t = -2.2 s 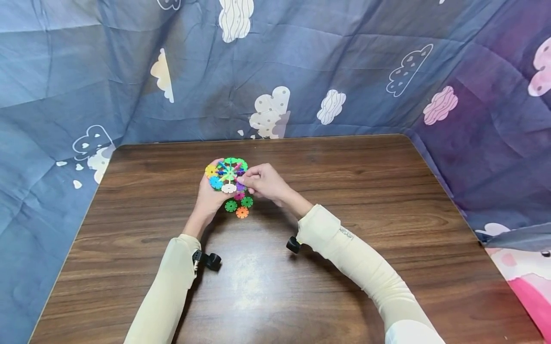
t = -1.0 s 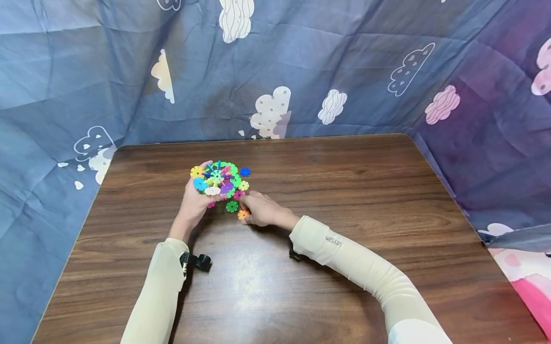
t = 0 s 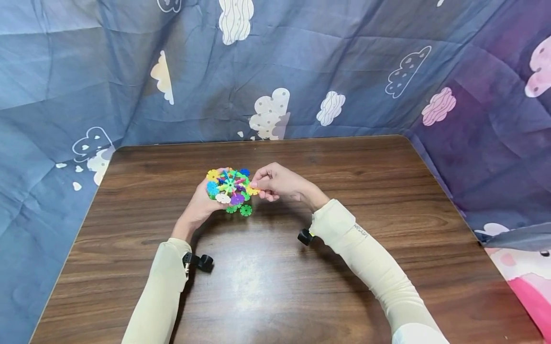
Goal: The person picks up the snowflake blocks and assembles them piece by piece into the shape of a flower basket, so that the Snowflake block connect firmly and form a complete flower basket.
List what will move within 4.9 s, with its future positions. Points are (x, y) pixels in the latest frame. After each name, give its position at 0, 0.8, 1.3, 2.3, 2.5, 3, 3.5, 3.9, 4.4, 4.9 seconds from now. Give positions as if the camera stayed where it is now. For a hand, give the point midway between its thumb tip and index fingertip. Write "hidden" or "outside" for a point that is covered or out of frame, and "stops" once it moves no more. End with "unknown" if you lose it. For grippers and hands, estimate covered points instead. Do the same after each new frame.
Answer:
multicolored snowflake block basket: (229, 186) (234, 187) (234, 187) (227, 176) (227, 175) (227, 177) (210, 175) (198, 179) (205, 184) (209, 184)
orange snowflake block: (252, 190) (255, 191) (252, 193) (242, 183) (240, 183) (240, 185) (223, 180) (211, 185) (214, 191) (218, 191)
left hand: (239, 185) (246, 187) (246, 187) (238, 173) (238, 173) (237, 176) (221, 176) (209, 179) (216, 186) (220, 186)
right hand: (261, 189) (263, 188) (261, 188) (252, 178) (251, 180) (249, 182) (257, 172) (245, 172) (242, 177) (248, 177)

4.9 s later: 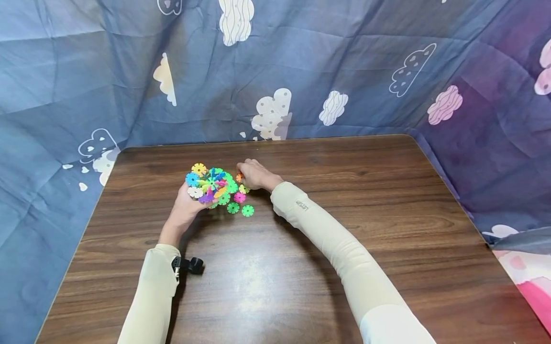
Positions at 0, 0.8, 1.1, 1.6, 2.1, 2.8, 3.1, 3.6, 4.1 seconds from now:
multicolored snowflake block basket: (211, 184) (216, 186) (220, 185) (223, 187) (227, 186) (225, 184) (222, 180) (214, 180) (207, 185)
orange snowflake block: (220, 192) (226, 194) (229, 195) (233, 198) (237, 198) (236, 196) (232, 191) (223, 190) (214, 195)
orange snowflake block: (238, 178) (242, 172) (245, 186) (245, 191) (247, 191) (243, 191) (240, 186) (232, 182) (225, 187)
left hand: (221, 187) (226, 187) (229, 186) (233, 189) (236, 187) (236, 185) (234, 181) (226, 180) (219, 186)
right hand: (251, 178) (249, 171) (252, 184) (253, 188) (257, 187) (253, 186) (250, 182) (252, 176) (252, 186)

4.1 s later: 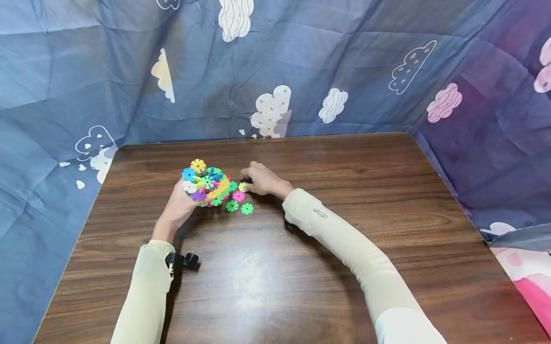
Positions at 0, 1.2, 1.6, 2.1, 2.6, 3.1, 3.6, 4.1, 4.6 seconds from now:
multicolored snowflake block basket: (206, 183) (206, 186) (211, 190) (219, 192) (219, 192) (220, 194) (217, 192) (219, 192) (224, 196)
orange snowflake block: (214, 193) (211, 199) (215, 204) (222, 206) (222, 206) (222, 207) (218, 204) (222, 203) (226, 209)
orange snowflake block: (224, 185) (222, 191) (227, 198) (234, 202) (234, 202) (234, 202) (230, 199) (233, 197) (238, 205)
green snowflake block: (247, 208) (247, 208) (247, 208) (247, 208) (247, 208) (247, 208) (246, 207) (246, 205) (256, 182)
left hand: (218, 184) (218, 189) (224, 193) (230, 195) (231, 196) (232, 196) (228, 194) (229, 194) (233, 198)
right hand: (251, 184) (254, 189) (248, 184) (247, 189) (247, 191) (250, 186) (253, 209) (255, 207) (264, 179)

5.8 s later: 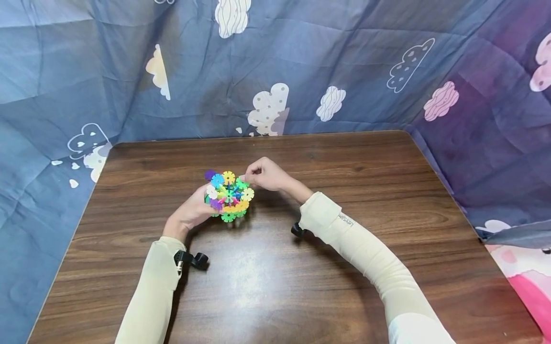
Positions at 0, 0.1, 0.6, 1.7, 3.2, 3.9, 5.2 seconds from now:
multicolored snowflake block basket: (230, 197) (230, 197) (231, 197) (250, 193) (291, 195) (297, 201) (296, 202)
orange snowflake block: (230, 210) (230, 209) (230, 209) (254, 203) (302, 204) (309, 206) hidden
orange snowflake block: (243, 205) (242, 206) (242, 206) (266, 199) (306, 194) (311, 196) hidden
pale yellow snowflake block: (248, 194) (248, 194) (249, 196) hidden hidden hidden (305, 186)
green snowflake block: (242, 184) (242, 185) (242, 185) (263, 178) (289, 178) (294, 183) hidden
left hand: (238, 198) (238, 197) (239, 199) (257, 189) (285, 195) (291, 197) (236, 210)
right hand: (255, 182) (256, 182) (258, 184) (267, 181) (300, 182) (308, 188) (252, 171)

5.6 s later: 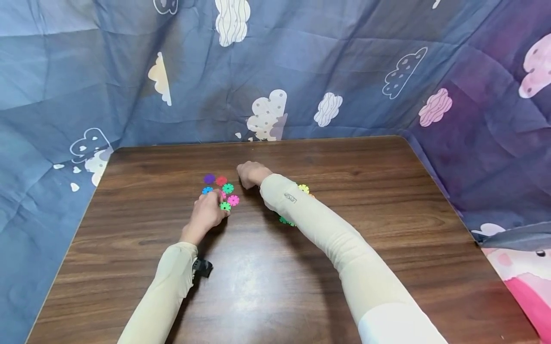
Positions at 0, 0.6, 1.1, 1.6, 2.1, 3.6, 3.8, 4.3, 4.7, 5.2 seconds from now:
green snowflake block: (226, 205) (224, 183) (226, 182) (228, 188) (224, 190) (203, 196) (203, 196) (205, 195) (202, 195) (204, 199)
dark blue snowflake block: hidden (232, 178) (235, 180) (235, 187) (233, 190) (213, 191) stops
pink snowflake block: (233, 200) (233, 200) (233, 200) (233, 200) (233, 200) (232, 197) (230, 187) (223, 185) (220, 188) (220, 191)
left hand: (234, 209) (231, 182) (232, 181) (235, 186) (238, 190) (226, 189) stops
right hand: (254, 179) (241, 177) (244, 177) (242, 182) (243, 187) (242, 193) (239, 185) (235, 186) (231, 190) (231, 191)

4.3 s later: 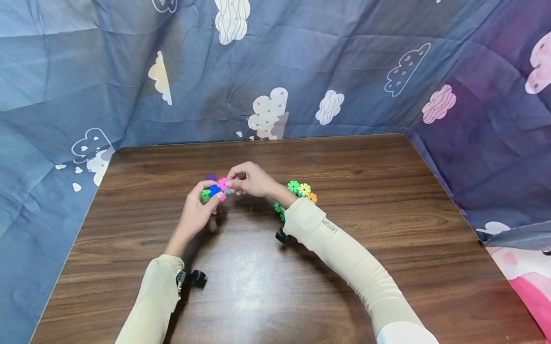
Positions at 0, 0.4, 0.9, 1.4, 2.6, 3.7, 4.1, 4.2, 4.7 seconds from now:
green snowflake block: (206, 195) (203, 195) (205, 199) (205, 210) (204, 211) (199, 210) (201, 215) (200, 215) (202, 219)
dark blue snowflake block: (215, 190) (211, 192) (213, 194) (209, 201) (207, 202) (201, 201) (204, 205) (204, 205) (198, 210)
pink snowflake block: (224, 184) (221, 187) (221, 190) (213, 192) (208, 192) (207, 193) (210, 199) (211, 199) (198, 199)
teal snowflake block: (228, 189) (228, 189) (228, 189) (228, 189) (225, 192) (214, 187) (218, 193) (218, 192) (202, 190)
left hand: (229, 189) (227, 191) (228, 192) (222, 193) (214, 192) (214, 189) (219, 195) (220, 194) (211, 185)
right hand: (236, 186) (232, 189) (231, 190) (232, 183) (234, 190) (224, 192) (229, 198) (229, 196) (233, 192)

